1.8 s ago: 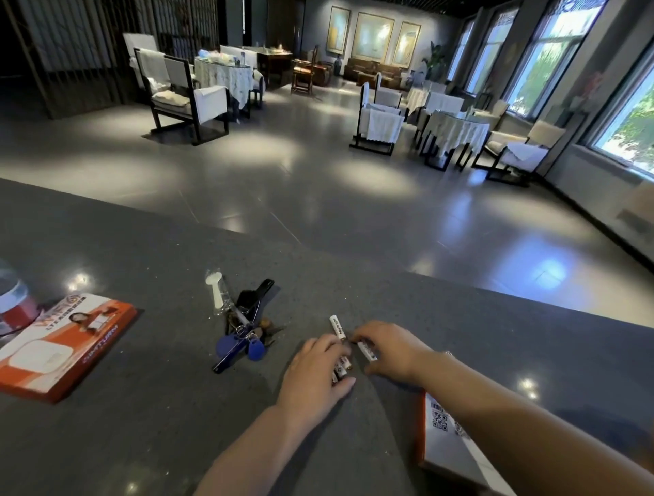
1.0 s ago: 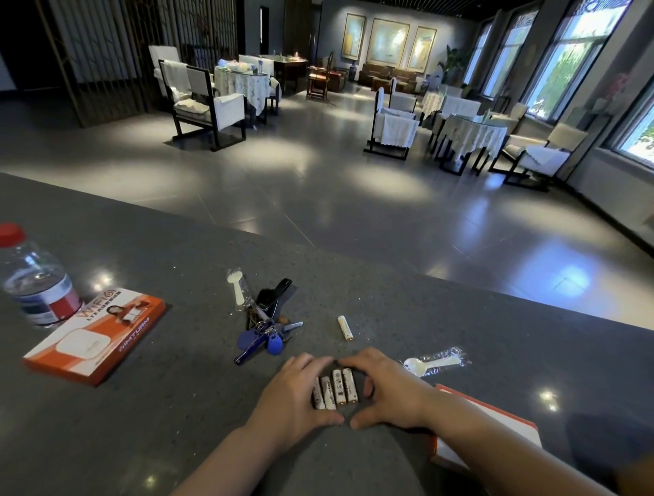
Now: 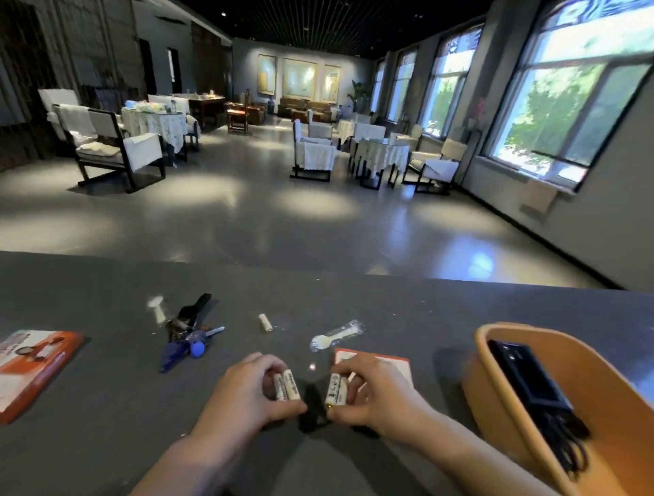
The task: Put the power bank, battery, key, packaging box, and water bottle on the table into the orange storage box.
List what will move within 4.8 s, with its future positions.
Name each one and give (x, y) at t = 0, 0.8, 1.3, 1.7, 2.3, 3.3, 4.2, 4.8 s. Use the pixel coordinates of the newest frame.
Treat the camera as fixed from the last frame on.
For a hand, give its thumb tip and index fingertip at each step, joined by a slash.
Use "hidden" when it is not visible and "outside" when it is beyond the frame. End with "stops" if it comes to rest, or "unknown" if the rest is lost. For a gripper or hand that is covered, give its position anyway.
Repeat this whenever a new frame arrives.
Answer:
white battery: (280, 387) (581, 402) (569, 388) (561, 373) hidden hidden hidden hidden
white battery: (291, 386) (593, 401) (579, 386) (570, 375) hidden hidden hidden hidden
white battery: (333, 390) (593, 411) (521, 388) hidden hidden hidden hidden hidden
white battery: (342, 392) (605, 413) (527, 388) hidden hidden hidden hidden hidden
white battery: (266, 322) (266, 322) (266, 322) (266, 322) (266, 322) (266, 322) (281, 320) (539, 369)
wrapped white plastic fork: (335, 336) (335, 336) (335, 336) (335, 336) (335, 336) (335, 336) (337, 322) (619, 381)
left hand: (308, 416)/(289, 380) (625, 431)/(583, 386) (618, 416)/(562, 371) (599, 401)/(559, 361) (595, 404)/(562, 370) (249, 371)/(251, 354) (294, 325)/(282, 305) (560, 389)/(537, 345)
right hand: (330, 419)/(332, 386) (600, 431)/(580, 388) (529, 410)/(514, 383) (594, 384)/(580, 355) (604, 383)/(601, 365) (330, 362)/(320, 357) (337, 320)/(337, 318) (619, 379)/(638, 375)

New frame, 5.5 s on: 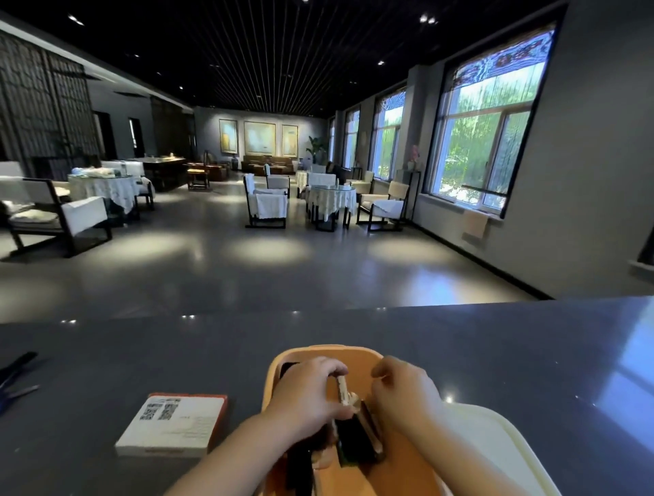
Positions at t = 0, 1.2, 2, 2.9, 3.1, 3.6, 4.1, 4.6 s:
bunch of keys with blue fobs: (10, 384) (10, 384) outside (3, 409) (11, 414) outside outside (7, 420)
left hand: (357, 408)/(352, 363) (50, 481)/(60, 452) outside outside outside outside outside outside
right hand: (380, 376)/(371, 369) (105, 465)/(89, 451) outside outside outside/(2, 407) outside outside outside

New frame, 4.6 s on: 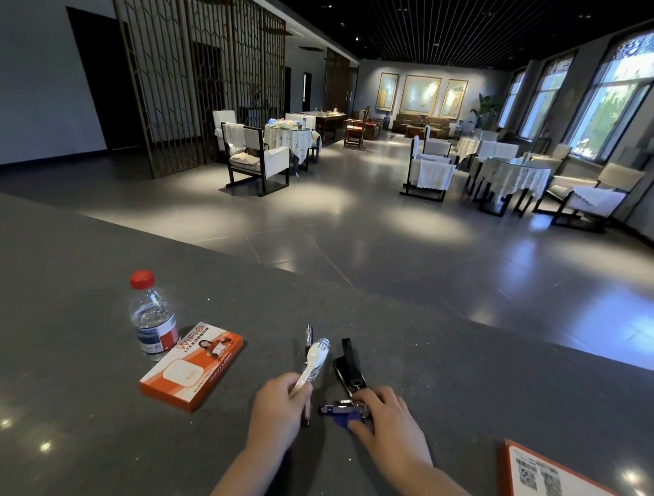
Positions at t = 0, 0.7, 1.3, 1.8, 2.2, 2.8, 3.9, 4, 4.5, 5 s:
wrapped white plastic fork: (311, 368) (428, 391) outside outside outside hidden outside stops
bunch of keys with blue fobs: (349, 394) outside hidden outside outside outside stops
white and orange box with QR codes: (550, 477) (550, 477) (550, 477) (550, 477) (550, 477) (550, 477) (550, 477) outside (498, 478) (349, 446)
left hand: (308, 385)/(309, 402) (436, 431)/(439, 456) outside outside outside outside outside outside outside (199, 386)/(171, 362)
right hand: (346, 415)/(348, 390) (528, 460)/(561, 465) outside outside outside outside outside outside outside/(507, 440) (318, 488)/(354, 376)

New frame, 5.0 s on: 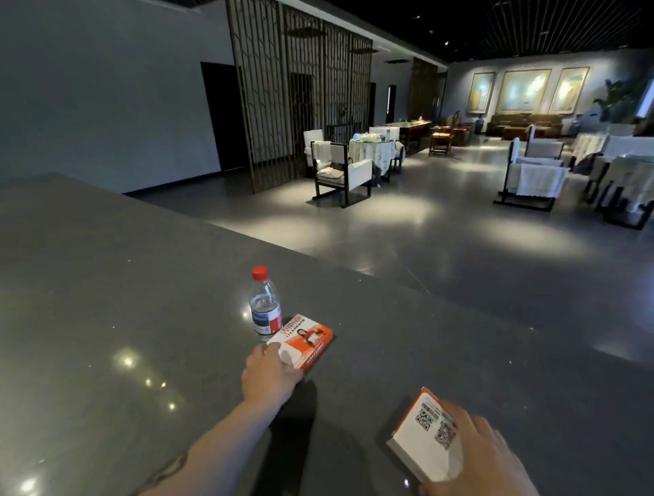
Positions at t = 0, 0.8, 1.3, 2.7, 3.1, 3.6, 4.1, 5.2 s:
white and orange box with QR codes: (434, 445) outside hidden hidden hidden hidden hidden hidden
orange WiFi box picturing a woman: (298, 345) (442, 418) outside hidden hidden hidden hidden hidden
left hand: (300, 365)/(278, 343) (472, 476)/(423, 407) outside unknown
right hand: (406, 468)/(442, 376) outside/(649, 463) unknown

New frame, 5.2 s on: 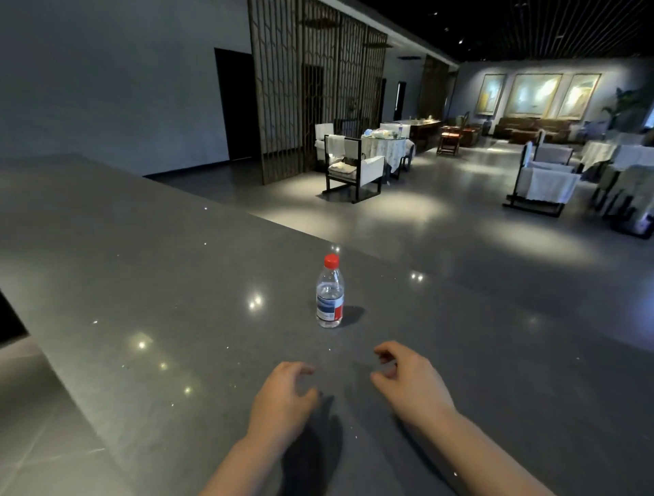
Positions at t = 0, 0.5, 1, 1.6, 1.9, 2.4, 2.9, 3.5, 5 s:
water bottle with red cap: (330, 292) (326, 291) (393, 321) hidden hidden hidden outside hidden outside
left hand: (315, 390)/(317, 372) (309, 386)/(305, 366) (350, 389)/(348, 366) outside unknown
right hand: (374, 374)/(372, 352) (311, 275)/(336, 265) (400, 300)/(414, 298) unknown

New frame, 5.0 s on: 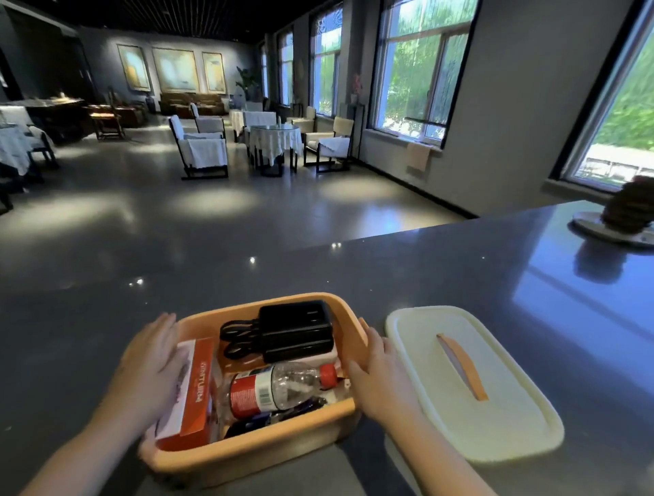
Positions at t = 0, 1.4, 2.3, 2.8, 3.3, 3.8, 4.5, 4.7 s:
white and orange box with QR codes: (174, 394) (169, 370) hidden hidden hidden hidden hidden hidden
orange WiFi box picturing a woman: (197, 392) (188, 358) hidden hidden hidden hidden hidden hidden
water bottle with red cap: (280, 389) (258, 396) hidden hidden hidden hidden hidden hidden
orange storage box: (261, 387) (262, 405) (285, 441) (285, 441) (285, 441) hidden hidden hidden
white lid with orange handle: (467, 373) (334, 326) (259, 365) (254, 364) (256, 359) (251, 357) (256, 362) (267, 359)
left hand: (192, 341)/(178, 308) (182, 367)/(164, 332) (238, 350)/(228, 318) (266, 339)/(259, 309) (315, 340)/(295, 309) (329, 332)/(315, 296) (268, 323)/(269, 304) (175, 376)/(158, 346)
right hand: (347, 352)/(368, 319) (335, 307)/(333, 300) (255, 351)/(250, 343) (265, 360)/(281, 308) (337, 329)/(358, 321) (335, 334)/(347, 326) (270, 363)/(280, 342) (195, 382)/(192, 350)

